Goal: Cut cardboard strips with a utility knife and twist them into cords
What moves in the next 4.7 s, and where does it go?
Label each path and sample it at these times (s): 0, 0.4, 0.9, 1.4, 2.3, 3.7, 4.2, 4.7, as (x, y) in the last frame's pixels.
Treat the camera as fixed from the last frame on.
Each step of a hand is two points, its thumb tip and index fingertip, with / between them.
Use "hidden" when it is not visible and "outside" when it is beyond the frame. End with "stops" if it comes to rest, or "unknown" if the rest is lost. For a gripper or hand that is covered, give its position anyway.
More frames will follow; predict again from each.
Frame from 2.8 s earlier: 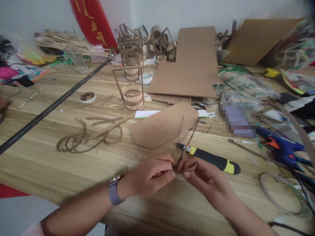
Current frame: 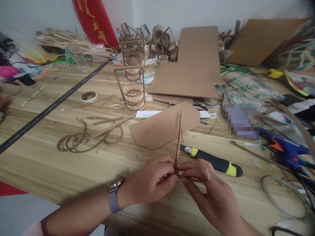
narrow corrugated cardboard strip: (177, 161) (174, 164) (177, 165) (177, 165) (177, 167) (175, 168) stops
thin brown paper liner strip: hidden hidden (213, 182) (219, 168) (224, 190) (245, 173) (235, 168) (278, 206)
right hand: (185, 175)/(185, 179) (188, 176)/(188, 180) (190, 175)/(188, 176) (184, 177)/(184, 180) (184, 176)/(183, 177) (187, 176)/(187, 178) (192, 171)/(189, 175) (186, 179)/(183, 181)

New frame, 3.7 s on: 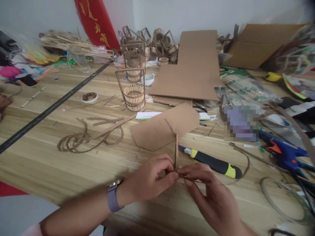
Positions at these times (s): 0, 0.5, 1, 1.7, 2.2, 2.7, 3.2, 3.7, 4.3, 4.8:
narrow corrugated cardboard strip: (175, 169) (177, 171) (175, 171) (176, 171) (176, 172) (175, 173) (175, 175) (159, 202) (156, 207) (155, 209)
thin brown paper liner strip: (244, 174) (233, 169) (275, 207) (264, 175) (261, 168) (239, 176) (238, 174) (253, 174) (270, 179) (262, 186)
left hand: (179, 176)/(171, 181) (176, 179)/(168, 184) (174, 179)/(167, 185) (176, 178)/(170, 183) (173, 178)/(168, 183) (177, 178)/(171, 182) (174, 180)/(168, 183) (174, 176)/(170, 180) (176, 180)/(169, 182) (172, 178)/(167, 183)
right hand: (186, 177)/(186, 179) (192, 172)/(189, 176) (186, 180)/(182, 182) (185, 177)/(181, 177) (191, 174)/(188, 177) (184, 176)/(183, 179) (191, 173)/(187, 177) (184, 176)/(183, 178) (190, 177)/(187, 179) (187, 176)/(184, 177)

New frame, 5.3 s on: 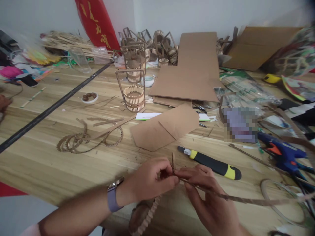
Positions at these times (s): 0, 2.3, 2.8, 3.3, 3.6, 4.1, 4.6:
narrow corrugated cardboard strip: (153, 210) (171, 171) (171, 171) (171, 172) (172, 174) (156, 206) (160, 207)
thin brown paper liner strip: (266, 203) hidden hidden (237, 175) (270, 199) (247, 181) (239, 178)
left hand: (177, 182)/(168, 182) (170, 178)/(161, 178) (173, 178)/(162, 179) (174, 179)/(164, 180) (179, 180)/(167, 180) (168, 177)/(164, 186) (177, 187)/(168, 185)

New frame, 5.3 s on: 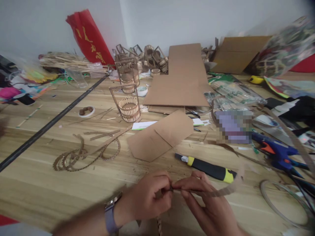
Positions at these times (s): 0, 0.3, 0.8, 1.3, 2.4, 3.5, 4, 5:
narrow corrugated cardboard strip: (159, 224) (154, 225) (156, 211) (175, 183) (142, 157) (97, 155) stops
thin brown paper liner strip: (235, 186) (219, 168) (255, 155) (300, 66) hidden hidden hidden hidden
black and yellow utility knife: (208, 168) (208, 168) (208, 168) (208, 168) (200, 168) (265, 190) (201, 187) (234, 152)
brown cardboard piece with angled corners: (160, 136) (160, 136) (160, 136) (160, 136) (160, 136) (177, 150) (184, 178) (184, 178)
long cardboard strip with white printed side: (146, 125) (146, 125) (146, 125) (146, 125) (146, 125) (146, 125) (172, 124) (191, 159)
left hand: (167, 194)/(164, 198) (169, 197)/(162, 199) (176, 186)/(168, 193) (178, 189)/(170, 194) (122, 171)/(114, 189) (152, 136)/(151, 134) (155, 131)/(154, 128) (165, 167)/(164, 151)
right hand: (185, 188)/(179, 190) (188, 179)/(184, 187) (202, 170)/(199, 172) (269, 93)/(262, 92) (198, 167)/(193, 164) (246, 189)/(250, 171) (203, 188)/(192, 175) (233, 158)/(222, 151)

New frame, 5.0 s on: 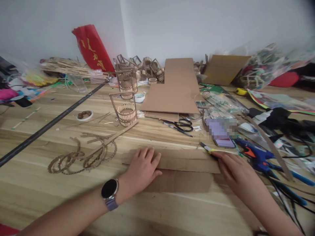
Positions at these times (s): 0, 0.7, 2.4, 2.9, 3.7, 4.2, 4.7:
black and yellow utility knife: (219, 155) (228, 162) stops
long cardboard strip with white printed side: (182, 162) (178, 159) (179, 164) (180, 164) (174, 164) stops
left hand: (158, 170)/(159, 155) (156, 169)/(155, 168) (168, 174)/(163, 182) (172, 188)/(166, 157) (157, 179)/(160, 166) (143, 168)/(150, 160) (141, 169)/(148, 161)
right hand: (219, 161)/(211, 154) (197, 164)/(193, 154) (175, 232)/outside (228, 167)/(225, 156) (190, 171)/(184, 162) (201, 173)/(198, 161) (201, 173)/(199, 163)

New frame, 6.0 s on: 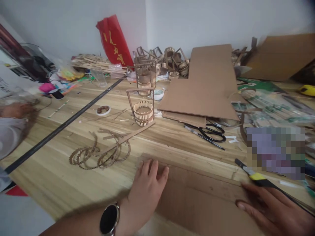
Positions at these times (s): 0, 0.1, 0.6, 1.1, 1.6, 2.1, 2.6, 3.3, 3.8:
long cardboard strip with white printed side: (198, 181) (198, 181) (198, 181) (197, 181) (195, 181) (193, 180) (194, 181) (195, 179) (207, 179)
black and clear pen: (209, 140) (209, 140) (209, 140) (209, 140) (209, 140) (209, 140) (209, 140) (201, 131) (176, 141)
left hand: (155, 177)/(165, 168) (156, 177)/(166, 168) (155, 178)/(165, 168) (153, 177)/(165, 168) (151, 178)/(165, 168) (152, 180)/(171, 172) (154, 182)/(171, 172) (155, 179)/(170, 172) (161, 180)/(168, 169)

